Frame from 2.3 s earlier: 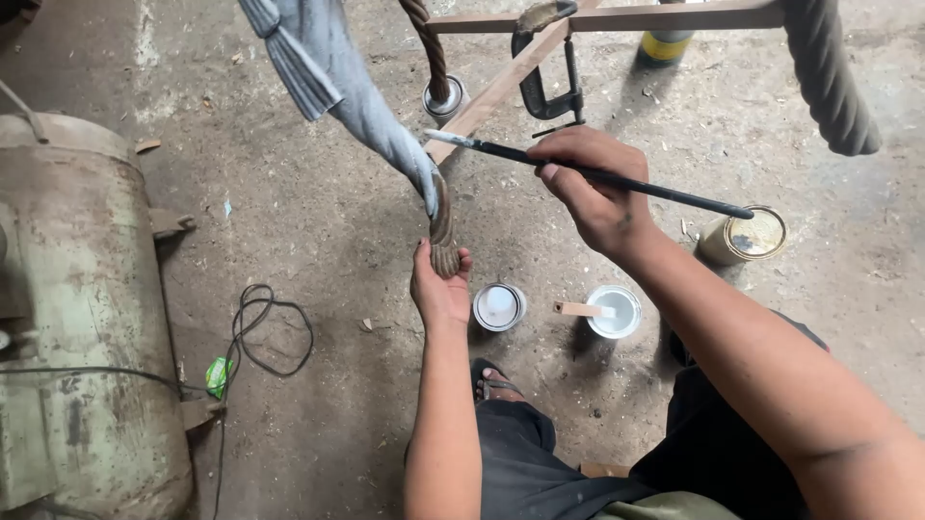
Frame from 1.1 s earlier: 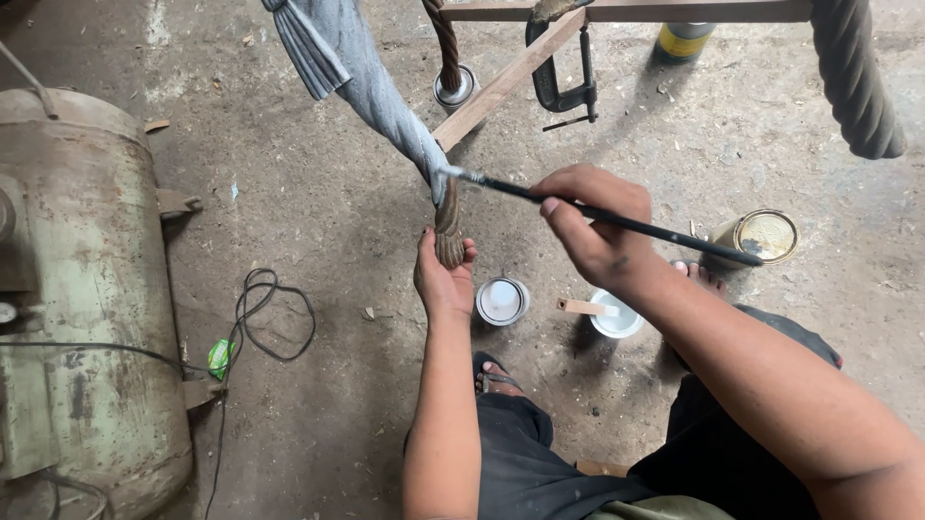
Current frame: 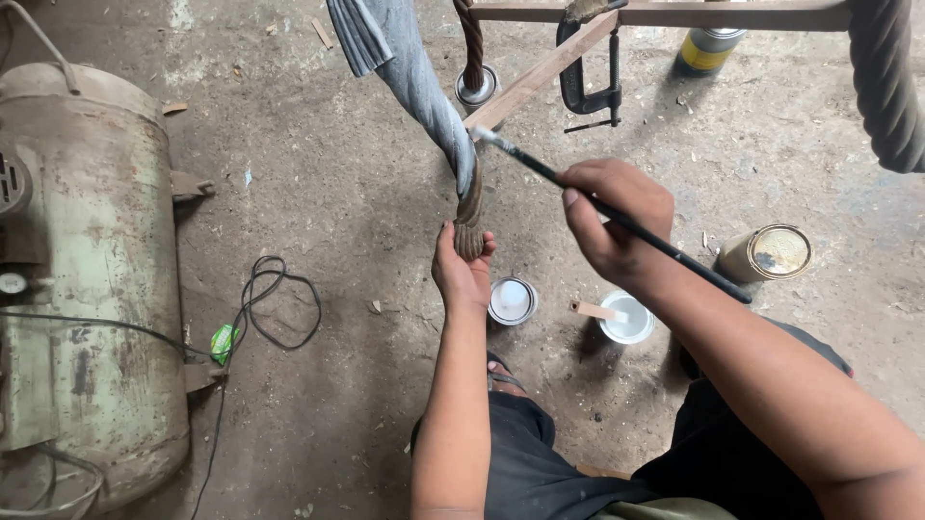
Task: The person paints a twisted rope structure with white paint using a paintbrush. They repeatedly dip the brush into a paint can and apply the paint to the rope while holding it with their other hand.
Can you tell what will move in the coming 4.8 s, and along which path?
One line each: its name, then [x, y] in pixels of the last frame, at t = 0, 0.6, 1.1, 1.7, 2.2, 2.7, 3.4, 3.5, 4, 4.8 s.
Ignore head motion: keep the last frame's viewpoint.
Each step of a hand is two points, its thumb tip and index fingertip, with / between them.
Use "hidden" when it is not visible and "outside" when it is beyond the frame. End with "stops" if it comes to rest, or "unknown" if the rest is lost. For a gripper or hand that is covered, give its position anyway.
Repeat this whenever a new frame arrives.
long black paintbrush: [610, 214] [613, 218] [601, 251] [601, 249] [581, 289] [587, 274] [584, 280] [583, 292] [612, 259] [608, 274]
right hand: [568, 186]/[557, 184] [572, 194]/[559, 195] [557, 228]/[547, 229] [555, 232]/[545, 231] [547, 266]/[531, 268] [556, 253]/[543, 250] [550, 256]/[537, 257] [549, 263]/[533, 270] [567, 236]/[559, 231] [558, 247]/[552, 251]

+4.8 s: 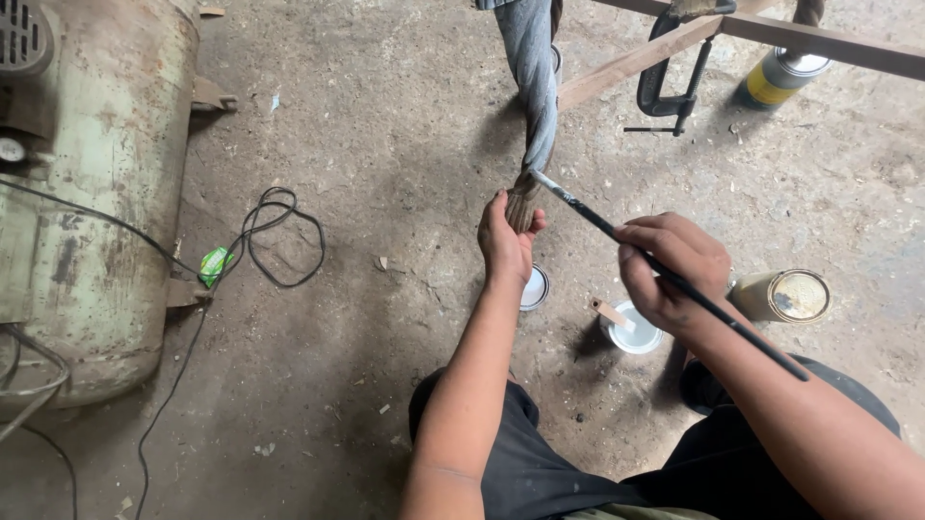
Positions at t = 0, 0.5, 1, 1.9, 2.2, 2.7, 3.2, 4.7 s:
long black paintbrush: [669, 276] [671, 265] [687, 226] [650, 261] [680, 228] [662, 242] [644, 272] [662, 203]
left hand: [505, 191]/[512, 202] [502, 194]/[509, 204] [499, 196]/[508, 207] [496, 193]/[500, 202] [495, 192]/[501, 203] [493, 196]/[499, 205] [486, 195]/[491, 203] [486, 191]/[499, 185]
right hand: [623, 239]/[615, 241] [629, 228]/[619, 227] [648, 195]/[641, 189] [618, 229]/[607, 231] [647, 196]/[638, 190] [631, 214]/[618, 212] [615, 244]/[608, 243] [646, 215]/[653, 180]

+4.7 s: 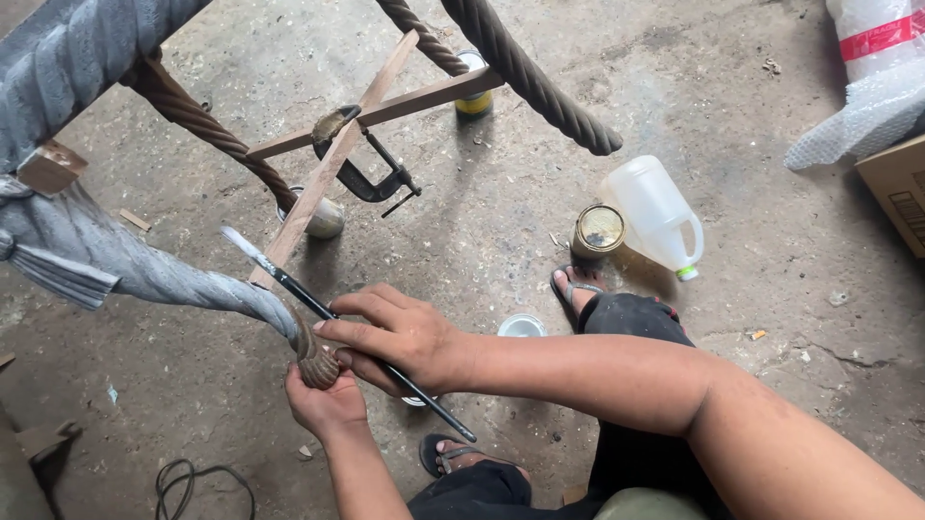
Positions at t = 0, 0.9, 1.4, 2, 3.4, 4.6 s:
long black paintbrush: [348, 334] [374, 369] [381, 321] [362, 337] [375, 249] [385, 302]
left hand: [296, 361]/[306, 346] [293, 366]/[300, 350] [306, 356]/[319, 355] stops
right hand: [343, 352]/[325, 326] [337, 373]/[331, 366] [348, 315]/[329, 306] [343, 336]/[321, 322] [320, 239]/[311, 259] [326, 297]/[332, 314]

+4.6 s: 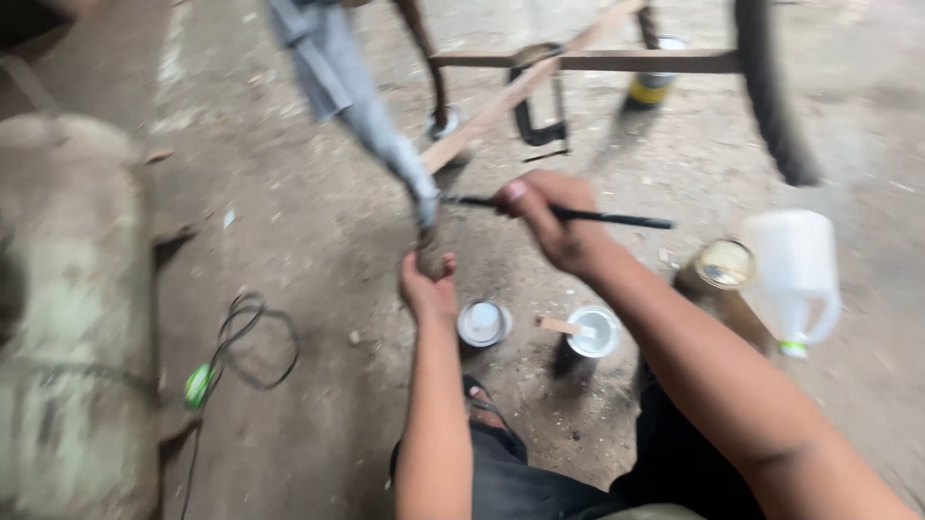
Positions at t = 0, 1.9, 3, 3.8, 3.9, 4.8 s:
long black paintbrush: [552, 212] outside [623, 328] [635, 336] [640, 339] [601, 169]
left hand: [417, 250]/[423, 254] [404, 238]/[416, 235] [425, 238]/[437, 245] [421, 235]/[436, 239] [421, 234]/[436, 238] [409, 246]/[421, 251]
right hand: [508, 184]/[499, 204] outside [613, 318]/[616, 320] [618, 339]/[618, 328] [627, 350]/[624, 341] [554, 165]/[547, 163]

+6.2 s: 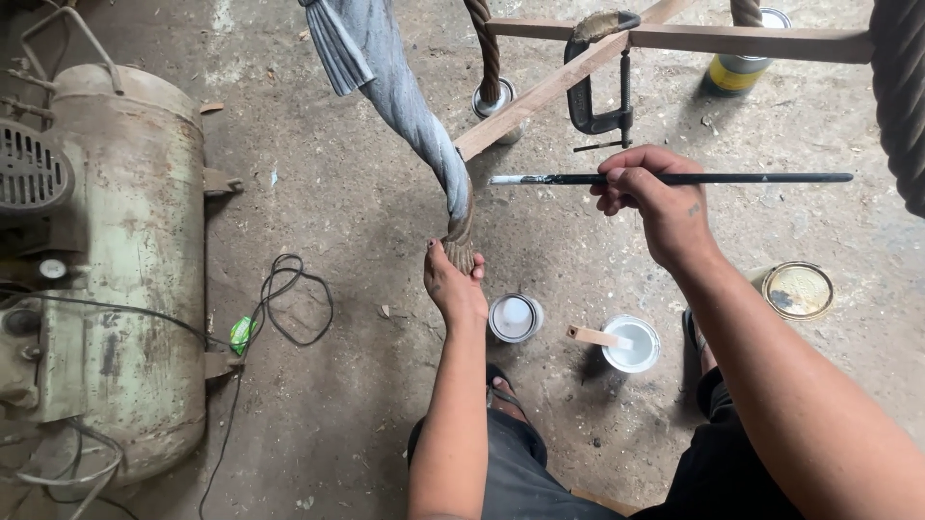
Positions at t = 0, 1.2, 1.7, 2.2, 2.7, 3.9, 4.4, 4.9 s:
long black paintbrush: [671, 178] [649, 184] [641, 174] [640, 169] [628, 172] [643, 167] [633, 178] [655, 175]
right hand: [611, 171]/[604, 167] [596, 177]/[588, 174] [591, 170]/[581, 171] [591, 162]/[579, 160] [578, 166]/[565, 168] [588, 153]/[573, 152] [570, 175]/[560, 179] [591, 159]/[573, 161]

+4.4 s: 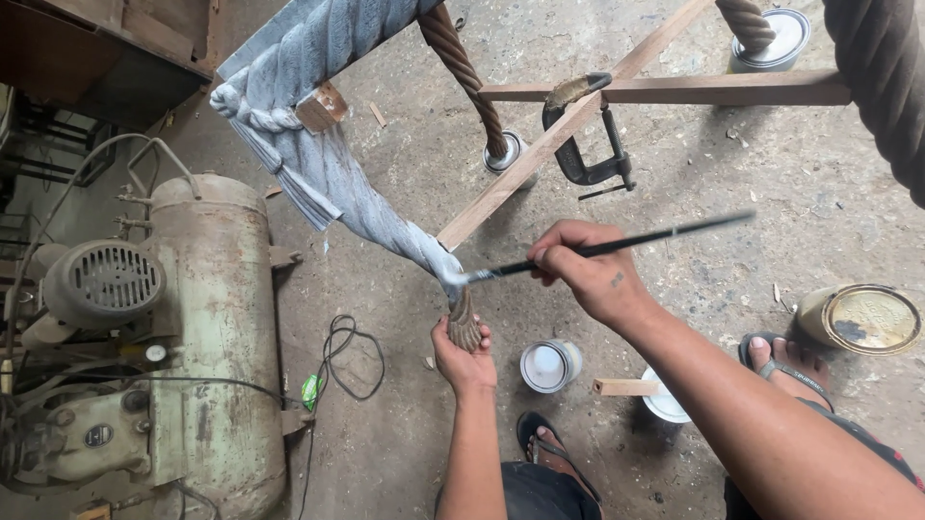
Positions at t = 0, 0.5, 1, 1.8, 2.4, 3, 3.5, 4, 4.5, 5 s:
long black paintbrush: [600, 248] [619, 246] [616, 240] [608, 285] [600, 280] [613, 307] [605, 323] [606, 312] [617, 314] [626, 300]
right hand: [535, 254]/[528, 257] [550, 239]/[536, 241] [558, 234]/[545, 235] [539, 273]/[527, 277] [530, 284]/[518, 290] [534, 295]/[521, 296] [527, 314]/[514, 320] [528, 297]/[515, 297] [539, 292]/[526, 290] [604, 319]/[612, 315]

